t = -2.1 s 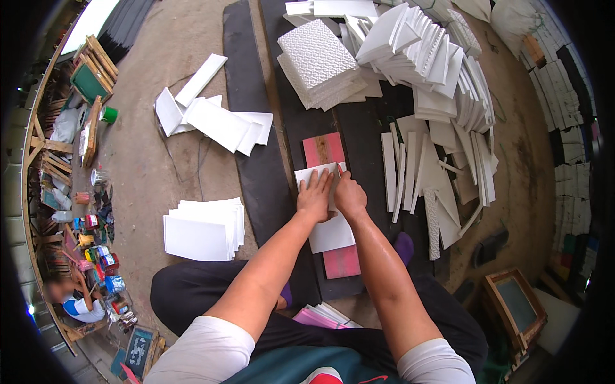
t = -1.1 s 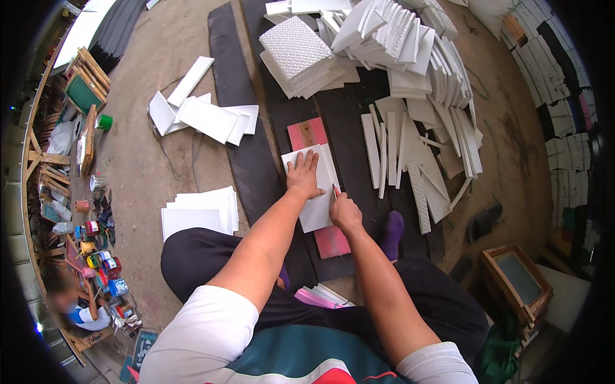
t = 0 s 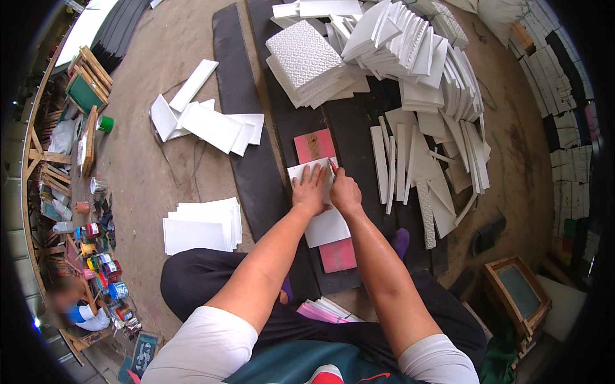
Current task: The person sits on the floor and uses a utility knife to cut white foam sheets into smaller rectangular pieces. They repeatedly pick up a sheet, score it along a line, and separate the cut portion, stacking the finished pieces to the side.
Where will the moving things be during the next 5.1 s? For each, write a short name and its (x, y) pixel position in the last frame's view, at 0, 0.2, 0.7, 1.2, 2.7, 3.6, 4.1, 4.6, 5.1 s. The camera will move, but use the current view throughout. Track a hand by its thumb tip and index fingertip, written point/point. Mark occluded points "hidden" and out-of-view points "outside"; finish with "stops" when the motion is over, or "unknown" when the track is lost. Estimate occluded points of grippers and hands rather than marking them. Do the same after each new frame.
red utility knife: (333, 166) (332, 166) (336, 181) (345, 212) (335, 166) (341, 203) (352, 240) (359, 211) (356, 185)
right hand: (337, 180)/(340, 176) (335, 178)/(339, 176) (337, 193)/(343, 190) (347, 223)/(351, 222) (337, 184)/(342, 178) (344, 215)/(348, 212) (352, 254)/(356, 250) (351, 220)/(359, 217) (351, 194)/(358, 191)

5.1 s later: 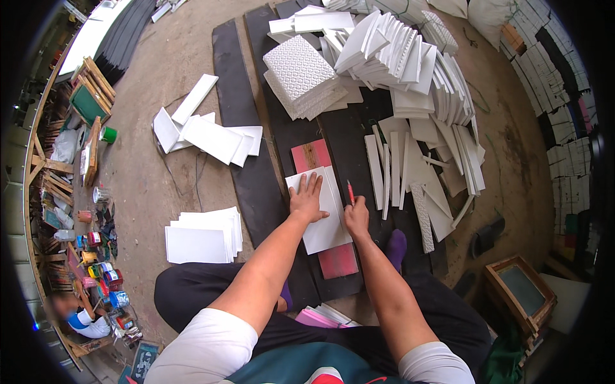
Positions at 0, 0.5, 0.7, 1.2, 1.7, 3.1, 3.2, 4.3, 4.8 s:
red utility knife: (351, 193) (329, 177) (327, 177) (336, 203) (349, 247) (351, 197) (346, 202) (264, 205) (248, 208)
smooth white rectangular template sheet: (316, 211) (314, 213) (313, 213) (312, 211) (314, 210) (316, 213) (316, 213) (242, 214) (229, 221)
white foam sheet: (335, 202) (332, 196) (331, 194) (328, 188) (333, 206) hidden hidden (209, 220) (193, 247)
left hand: (326, 216)/(318, 177) (324, 216)/(318, 177) (322, 215)/(317, 177) (325, 215)/(317, 176) (325, 214)/(317, 175) (326, 216)/(308, 182) (323, 214)/(301, 185) (220, 227)/(230, 223) (190, 263)/(196, 257)
right hand: (346, 203)/(353, 199) (332, 188)/(335, 187) (330, 189)/(333, 187) (338, 215)/(343, 213) (350, 261)/(354, 257) (348, 202)/(354, 202) (343, 206)/(349, 206) (256, 218)/(273, 206) (243, 216)/(253, 211)

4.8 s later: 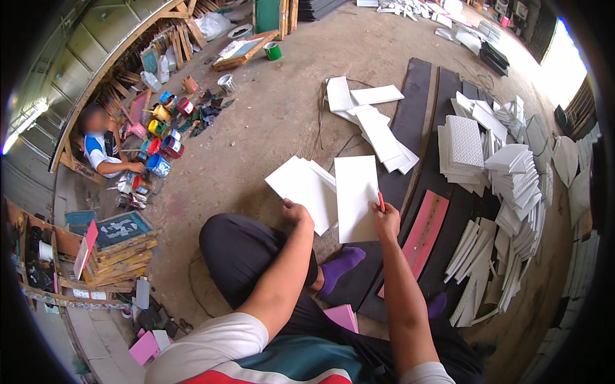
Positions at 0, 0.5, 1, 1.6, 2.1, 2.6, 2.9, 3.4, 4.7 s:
red utility knife: (381, 202) (380, 210) (431, 228) (457, 232) (458, 243) (440, 266) (425, 250) (421, 245) (421, 250)
smooth white rectangular template sheet: (357, 199) (356, 208) (416, 212) (447, 213) (450, 221) (431, 247) (412, 236) stops
white foam sheet with embossed side: (464, 140) (464, 140) (464, 140) (461, 143) (438, 131) (405, 229) (403, 215) (432, 236) (432, 236)
left hand: (285, 199)/(290, 200) (287, 193)/(284, 197) (404, 209)/(398, 195) (455, 177)/(458, 152) (434, 161)/(434, 146) (385, 251)/(370, 246) (394, 227)/(389, 217) (397, 233)/(396, 224) (395, 233)/(396, 224)
right hand: (374, 204)/(379, 207) (373, 214)/(378, 215) (424, 224)/(421, 229) (452, 228)/(449, 230) (454, 238)/(450, 240) (437, 261)/(434, 264) (421, 248)/(421, 253) (419, 246)/(426, 243) (417, 252)/(426, 250)

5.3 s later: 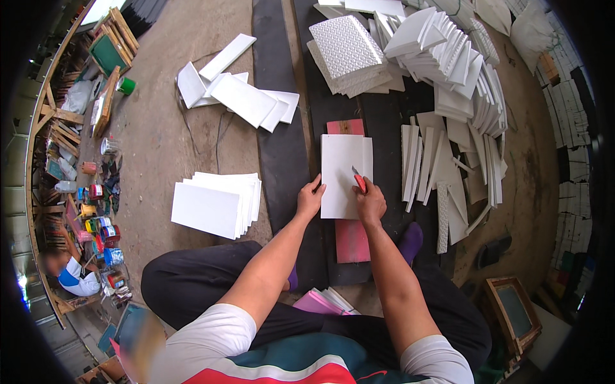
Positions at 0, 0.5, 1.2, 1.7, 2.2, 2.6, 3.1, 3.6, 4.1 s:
red utility knife: (359, 180) (359, 180) (360, 180) (371, 179) (374, 182) (374, 182) (373, 183) (365, 192) (364, 193)
right hand: (355, 188)/(365, 178) (355, 188)/(366, 178) (358, 188)/(367, 178) (366, 184)/(377, 175) (370, 186)/(375, 180) (370, 187)/(375, 183) (366, 188)/(374, 184) (358, 198)/(364, 197) (354, 199)/(366, 196)

